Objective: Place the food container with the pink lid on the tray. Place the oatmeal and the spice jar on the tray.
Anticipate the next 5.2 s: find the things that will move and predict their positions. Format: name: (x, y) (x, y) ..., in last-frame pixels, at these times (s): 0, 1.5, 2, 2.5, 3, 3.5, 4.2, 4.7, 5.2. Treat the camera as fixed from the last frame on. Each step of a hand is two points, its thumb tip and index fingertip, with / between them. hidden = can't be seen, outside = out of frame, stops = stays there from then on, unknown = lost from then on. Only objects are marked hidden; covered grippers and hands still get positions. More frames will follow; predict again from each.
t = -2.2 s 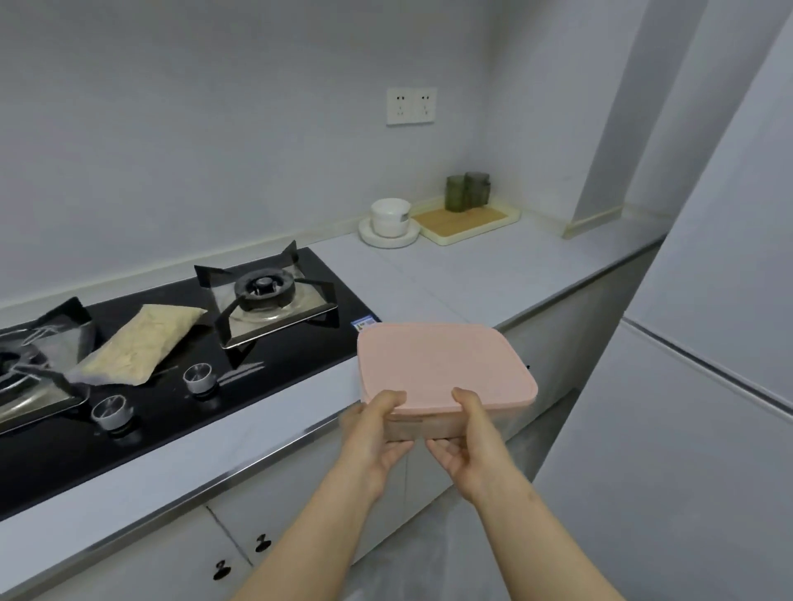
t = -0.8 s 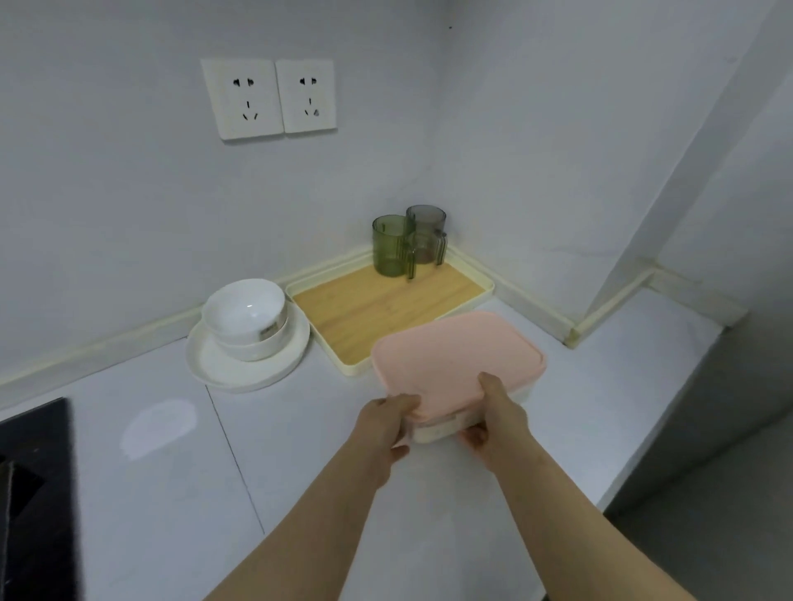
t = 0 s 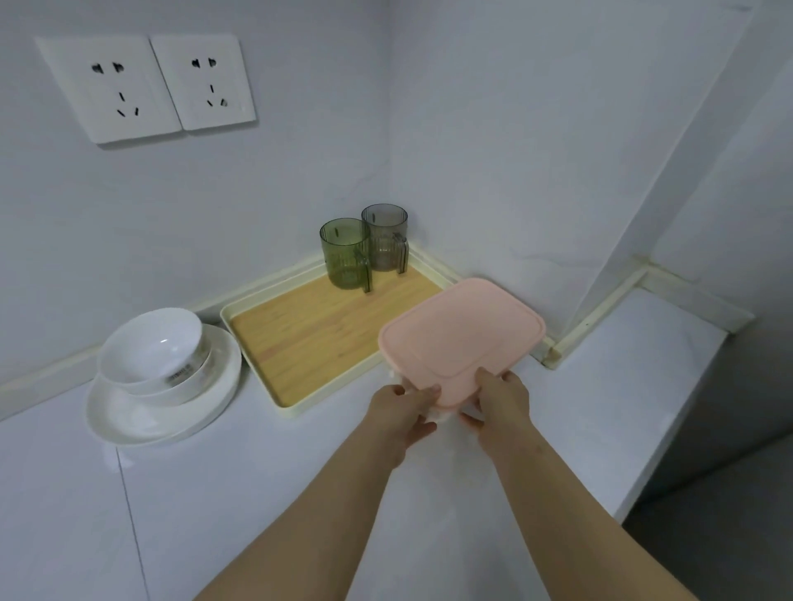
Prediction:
food container with pink lid: (461, 340) (457, 359) stops
left hand: (440, 389)/(418, 392) outside unknown
right hand: (474, 373)/(477, 363) outside unknown

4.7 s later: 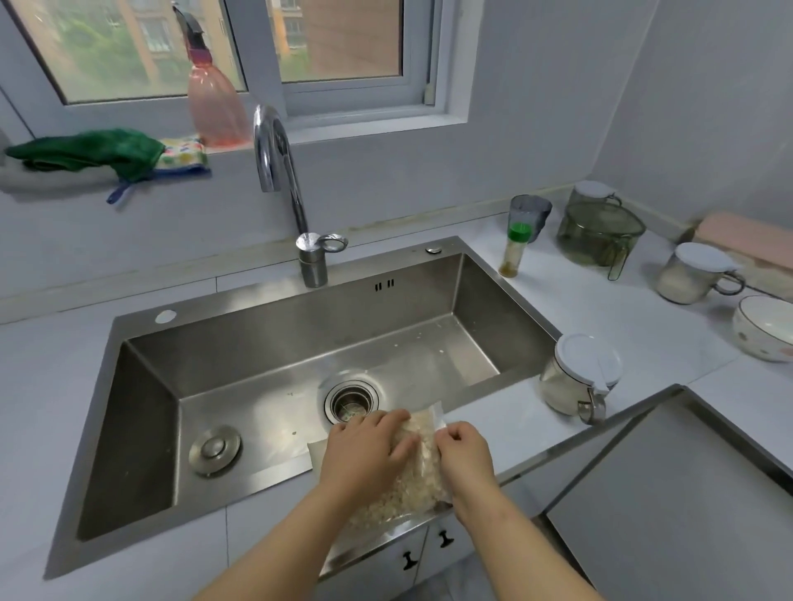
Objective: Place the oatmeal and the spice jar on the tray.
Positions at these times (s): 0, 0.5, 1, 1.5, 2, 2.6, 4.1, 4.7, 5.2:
clear zip bag of oatmeal: (390, 477) (426, 434) (441, 400) (483, 378) (479, 377) (484, 371) hidden hidden hidden
glass seasoning jar with white lid and handle: (580, 377) (580, 377) (580, 377) (580, 377) (578, 376) (593, 387) hidden hidden hidden
left hand: (416, 427)/(411, 401) (449, 439)/(439, 412) (444, 371)/(452, 372) (487, 376)/(470, 358) (487, 373)/(469, 360) (493, 366)/(475, 353) unknown
right hand: (440, 436)/(432, 441) (458, 365)/(452, 376) (458, 394)/(460, 387) (521, 371)/(513, 376) (595, 404)/(581, 405) (607, 418)/(598, 423) unknown

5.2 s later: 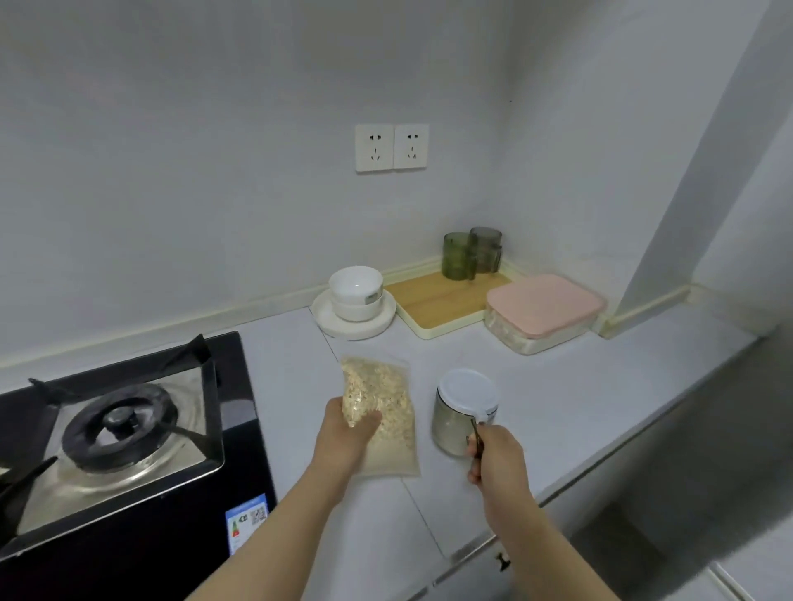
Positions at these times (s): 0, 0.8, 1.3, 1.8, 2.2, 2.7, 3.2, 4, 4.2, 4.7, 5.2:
clear zip bag of oatmeal: (378, 415) (389, 381) (394, 390) (394, 390) (394, 390) (394, 390) (384, 387) (414, 337) (416, 335) (428, 301) (437, 269)
glass seasoning jar with white lid and handle: (465, 413) (450, 347) (458, 292) (441, 277) (434, 270) stops
left hand: (378, 408)/(362, 402) (381, 358)/(357, 350) (433, 289)/(429, 278) (431, 268)/(423, 264) (423, 271)/(421, 263) (418, 263)/(418, 256) (362, 327)/(363, 320) (403, 296)/(406, 298) (398, 294)/(406, 297) (433, 295)/(422, 281) (424, 263)/(420, 259)
right hand: (480, 437)/(479, 445) (467, 360)/(464, 362) (473, 299)/(472, 299) (453, 278)/(450, 279) (450, 266)/(443, 270) (453, 268)/(454, 265) (414, 341)/(417, 339) (423, 303)/(422, 297) (427, 308)/(427, 300) (438, 296)/(439, 288) (447, 260)/(449, 257)

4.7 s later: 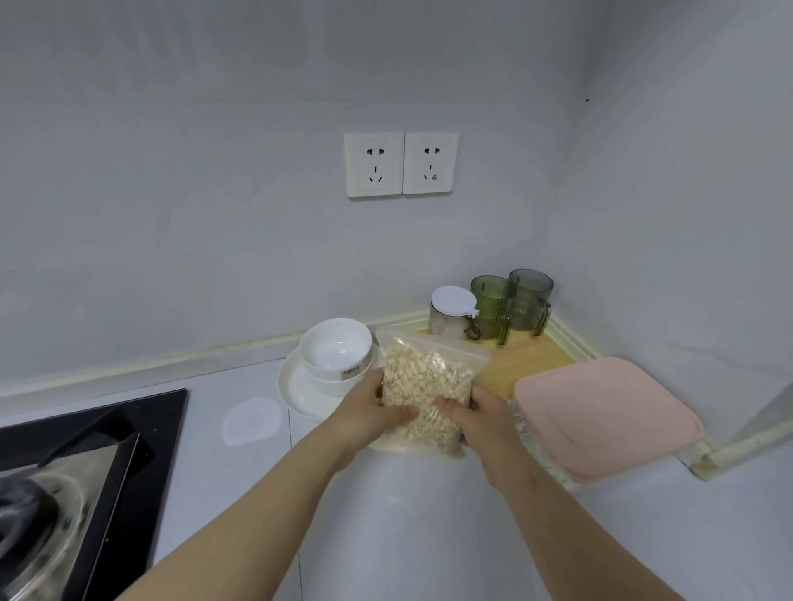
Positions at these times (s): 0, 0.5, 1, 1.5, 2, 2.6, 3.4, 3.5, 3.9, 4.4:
clear zip bag of oatmeal: (425, 392) (446, 340) (406, 307) (405, 307) (419, 325) (431, 392) (397, 414) (384, 423) (384, 423) hidden
left hand: (421, 404)/(413, 371) (425, 335)/(422, 327) (379, 309)/(383, 300) (386, 318)/(387, 304) (399, 329)/(403, 320) (398, 401)/(401, 380) (347, 389)/(344, 373) (323, 383)/(324, 369) outside unknown
right hand: (432, 399)/(435, 388) (459, 335)/(461, 333) (425, 300)/(423, 304) (423, 300)/(422, 297) (422, 291)/(436, 293) (438, 374)/(446, 372) (416, 367)/(417, 359) (396, 354)/(395, 340) (39, 480)/(4, 489) unknown

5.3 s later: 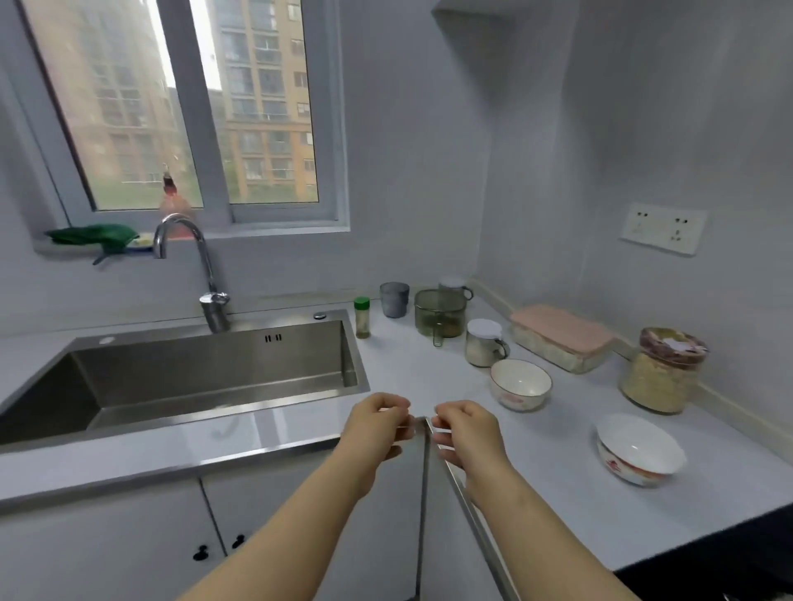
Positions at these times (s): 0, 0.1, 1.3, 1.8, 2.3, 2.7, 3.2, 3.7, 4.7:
small spice bottle with green cap: (362, 317) (362, 317) (362, 307) (356, 283) (357, 286) (348, 277) (377, 264) (499, 338) hidden
gray translucent textured cup: (394, 299) (394, 299) (394, 299) (390, 297) (387, 300) (376, 290) (406, 290) (533, 386) hidden
left hand: (400, 409)/(413, 403) (378, 376)/(388, 369) (370, 309)/(362, 302) (364, 284)/(351, 278) (365, 286)/(354, 280) (357, 279)/(348, 270) (392, 271)/(384, 255) (519, 348)/(520, 323) unknown
right hand: (441, 410)/(435, 412) (417, 377)/(412, 377) (393, 287)/(390, 289) (375, 287)/(392, 272) (377, 294)/(386, 280) (366, 281)/(372, 269) (396, 279)/(409, 263) (516, 358)/(553, 339) unknown

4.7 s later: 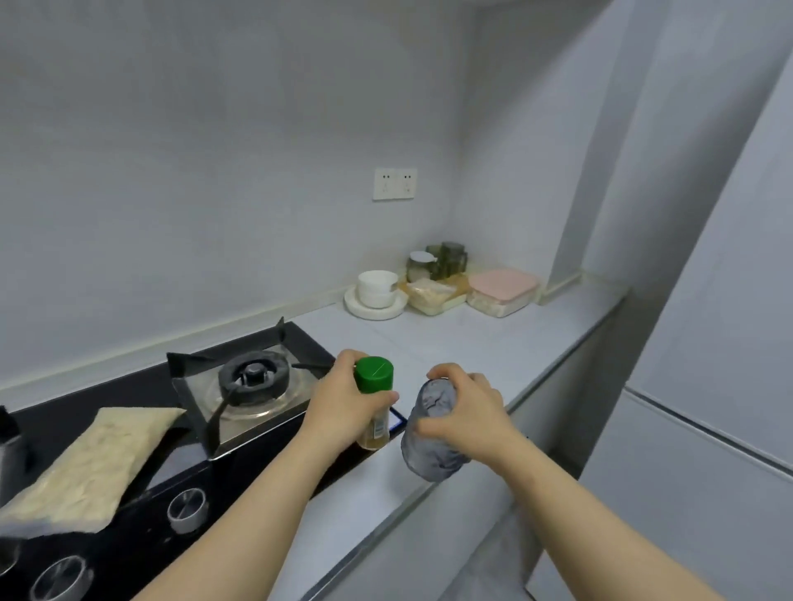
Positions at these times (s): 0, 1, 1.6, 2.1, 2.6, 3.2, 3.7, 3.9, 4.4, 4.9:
small spice bottle with green cap: (374, 401) (441, 227) (415, 226) (409, 231) (429, 226) (460, 265) (460, 267) (459, 269) (461, 275) (461, 275)
gray translucent textured cup: (434, 430) (447, 256) (406, 271) (397, 282) (407, 267) stops
left hand: (397, 391)/(375, 361) (437, 237)/(425, 226) (407, 235)/(396, 228) (401, 240)/(390, 233) (422, 236)/(412, 228) (441, 242)/(431, 241) (427, 250)/(419, 243) (426, 251)/(419, 242) (414, 237)/(415, 230) (364, 276)/(370, 265)
right hand: (414, 420)/(421, 374) (445, 242)/(442, 226) (408, 260)/(402, 244) (400, 269)/(393, 256) (418, 251)/(408, 242) (448, 277)/(448, 271) (452, 280)/(448, 272) (450, 281)/(446, 274) (429, 227)/(424, 225) (386, 260)/(388, 258)

